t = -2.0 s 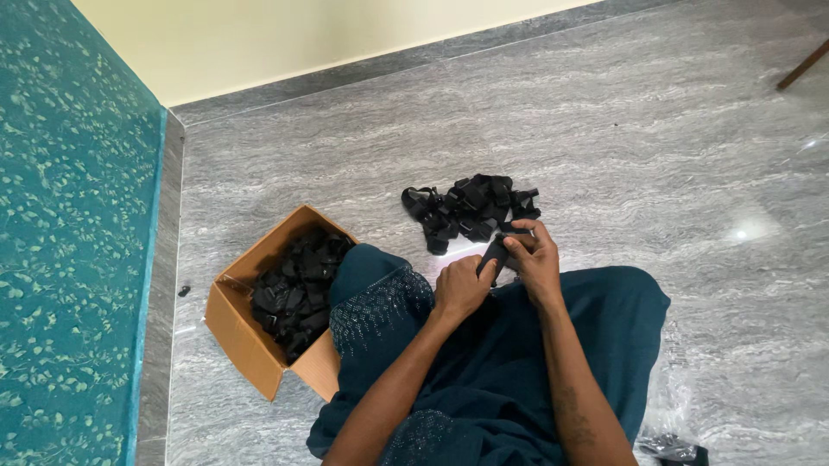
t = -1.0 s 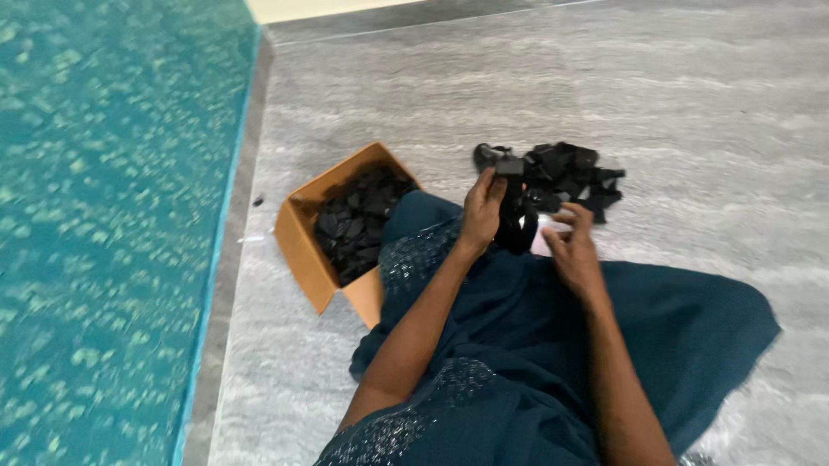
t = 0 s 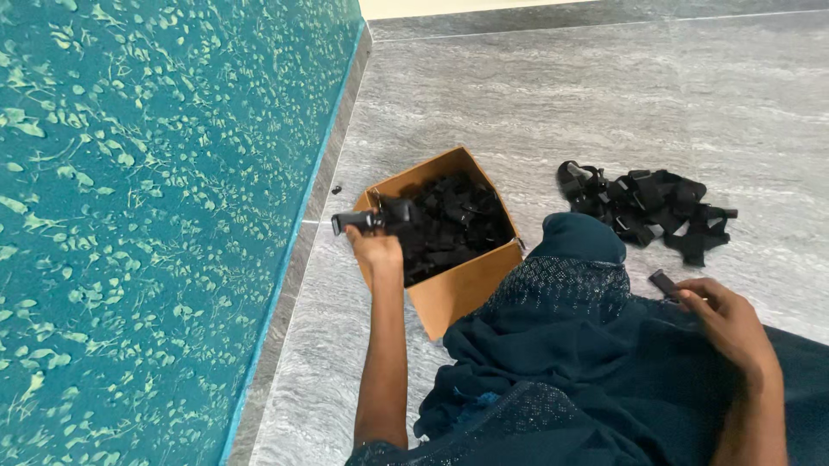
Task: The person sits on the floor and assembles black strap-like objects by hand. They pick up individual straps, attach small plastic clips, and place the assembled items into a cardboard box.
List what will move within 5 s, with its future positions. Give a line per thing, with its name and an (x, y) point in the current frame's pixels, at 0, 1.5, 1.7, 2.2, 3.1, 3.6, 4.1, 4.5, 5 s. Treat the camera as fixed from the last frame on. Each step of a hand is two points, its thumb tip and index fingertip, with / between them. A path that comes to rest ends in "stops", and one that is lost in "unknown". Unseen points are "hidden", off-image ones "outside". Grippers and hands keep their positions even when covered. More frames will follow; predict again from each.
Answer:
black head strap with phone clamp: (592, 207) (592, 207) (592, 207) (592, 207) (599, 214) (605, 227) (598, 225) (618, 224) (601, 227)
left hand: (347, 230)/(358, 215) (619, 172)/(621, 168) (580, 244)/(586, 228) (553, 284)/(555, 267) (566, 276)/(569, 271) (556, 289)/(570, 281) (559, 287)/(563, 283) (576, 272)/(586, 265) (560, 291)/(573, 286)
right hand: (684, 294)/(682, 291) (709, 227)/(707, 221) (726, 222)/(725, 217) (719, 231)/(722, 225) (716, 230)/(718, 225) stops

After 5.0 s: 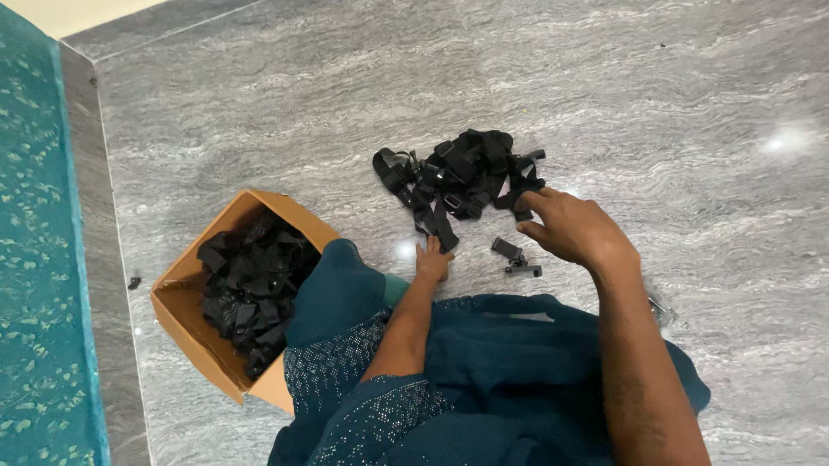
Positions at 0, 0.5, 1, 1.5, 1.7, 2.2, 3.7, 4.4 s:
black head strap with phone clamp: (435, 223) (439, 203) (485, 214) (440, 231) (458, 246) (505, 264) (467, 268) (484, 253)
left hand: (442, 267)/(454, 254) (457, 227)/(456, 214) (466, 165)/(464, 116) (369, 126)/(351, 102) (397, 141)/(384, 109) (454, 185)/(449, 172) (431, 167)/(457, 165) (470, 214)/(454, 170)
right hand: (519, 226)/(524, 209) (518, 218)/(520, 203) (513, 223)/(515, 187) (495, 225)/(487, 219) (491, 216)/(480, 205) (514, 189)/(506, 166) (477, 218)/(482, 184) (494, 196)/(488, 193)

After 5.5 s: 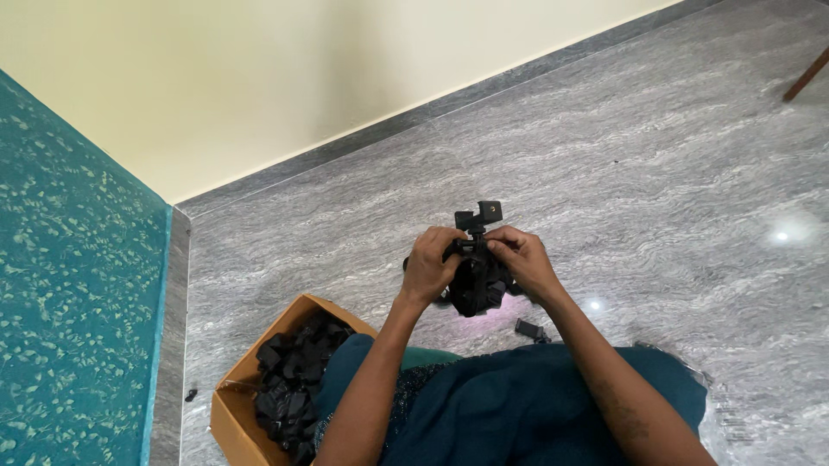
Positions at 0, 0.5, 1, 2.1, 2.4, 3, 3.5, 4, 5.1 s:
black head strap with phone clamp: (474, 255) (476, 248) (480, 233) (465, 257) (461, 263) (464, 258) stops
left hand: (459, 254)/(461, 237) (460, 246)/(464, 237) (495, 259)/(495, 242) (455, 244)/(457, 225) (453, 243)/(454, 233) (454, 243)/(449, 238) (455, 245)/(448, 243) (454, 242)/(446, 238) (460, 244)/(453, 242)
right hand: (489, 243)/(483, 244) (490, 241)/(491, 239) (496, 238)/(492, 229) (492, 242)/(489, 228) (482, 251)/(480, 234) (474, 253)/(485, 250) (478, 251)/(479, 257) (485, 241)/(481, 263) (490, 241)/(493, 251)

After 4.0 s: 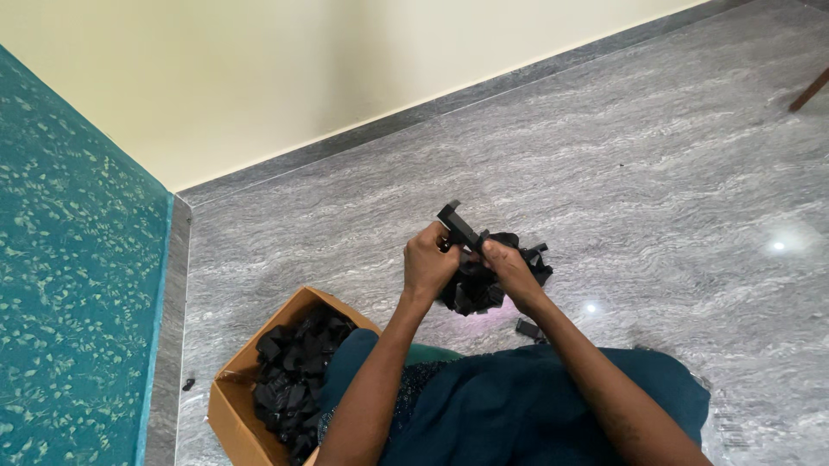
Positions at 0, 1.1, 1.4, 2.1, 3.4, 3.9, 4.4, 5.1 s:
right hand: (487, 242)/(482, 264) (492, 242)/(495, 252) (480, 256)/(497, 241) (482, 260)/(490, 242) (490, 256)/(502, 231) (489, 253)/(494, 238) (483, 257)/(489, 243) (482, 253)/(489, 244)

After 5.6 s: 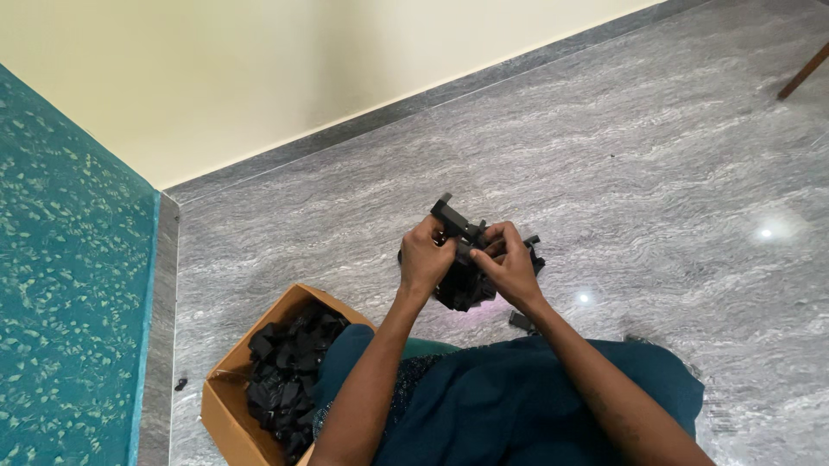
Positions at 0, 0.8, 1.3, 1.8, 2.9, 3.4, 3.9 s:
right hand: (479, 247)/(487, 239) (484, 235)/(487, 240) (490, 234)/(489, 245) (484, 238)/(486, 245) (487, 235)/(487, 237) (474, 248)/(488, 254) (490, 243)/(493, 223)

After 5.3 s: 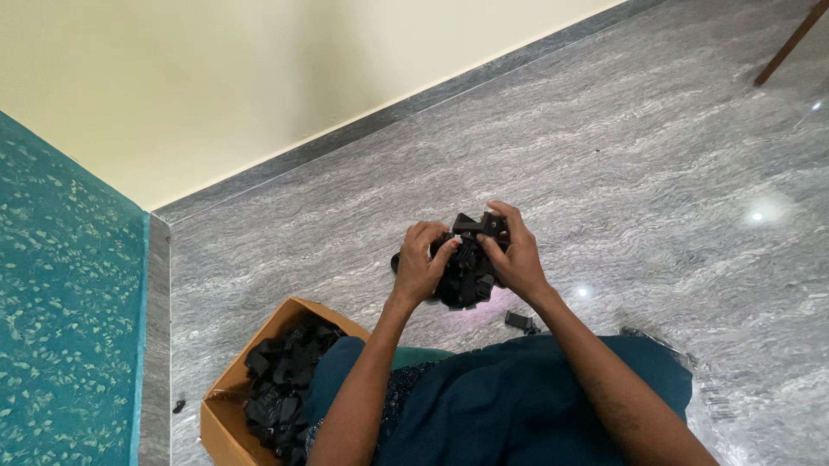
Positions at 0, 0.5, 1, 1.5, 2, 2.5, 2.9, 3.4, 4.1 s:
black head strap with phone clamp: (468, 251) (467, 243) (469, 247) (463, 267) (451, 252) (459, 252) (463, 253) (460, 253) (451, 256)
left hand: (456, 241)/(447, 233) (469, 257)/(458, 241) (454, 245)/(434, 231) (473, 259)/(466, 237) (469, 246)/(448, 231) (480, 257)/(458, 237) (492, 274)/(459, 234) (483, 271)/(452, 230) (475, 252)/(447, 239)
right hand: (481, 237)/(490, 204) (470, 243)/(462, 244) (488, 231)/(477, 228) (479, 233)/(464, 240) (464, 248)/(476, 242) (467, 244)/(477, 250) (475, 237)/(471, 255) (466, 259)/(468, 249) (462, 260)/(467, 259)

